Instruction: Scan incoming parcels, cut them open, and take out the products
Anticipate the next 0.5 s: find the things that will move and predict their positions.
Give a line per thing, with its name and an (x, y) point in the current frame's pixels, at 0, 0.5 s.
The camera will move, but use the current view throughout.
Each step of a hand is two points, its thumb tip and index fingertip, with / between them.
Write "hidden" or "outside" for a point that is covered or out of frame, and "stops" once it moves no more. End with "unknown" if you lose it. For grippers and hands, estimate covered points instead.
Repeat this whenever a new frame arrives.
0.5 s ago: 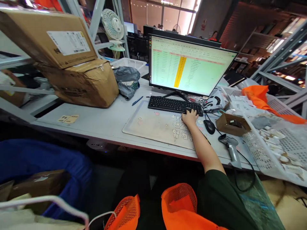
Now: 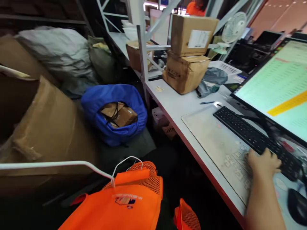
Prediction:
right hand: (250, 147)/(264, 148) (222, 141)/(229, 138)

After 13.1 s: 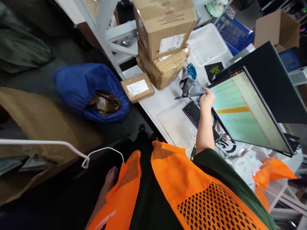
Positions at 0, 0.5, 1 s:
crumpled gray plastic mailer bag: (191, 88) (194, 111) (205, 146)
right hand: (202, 96)/(198, 89) (203, 126)/(200, 120) (205, 161)/(203, 152)

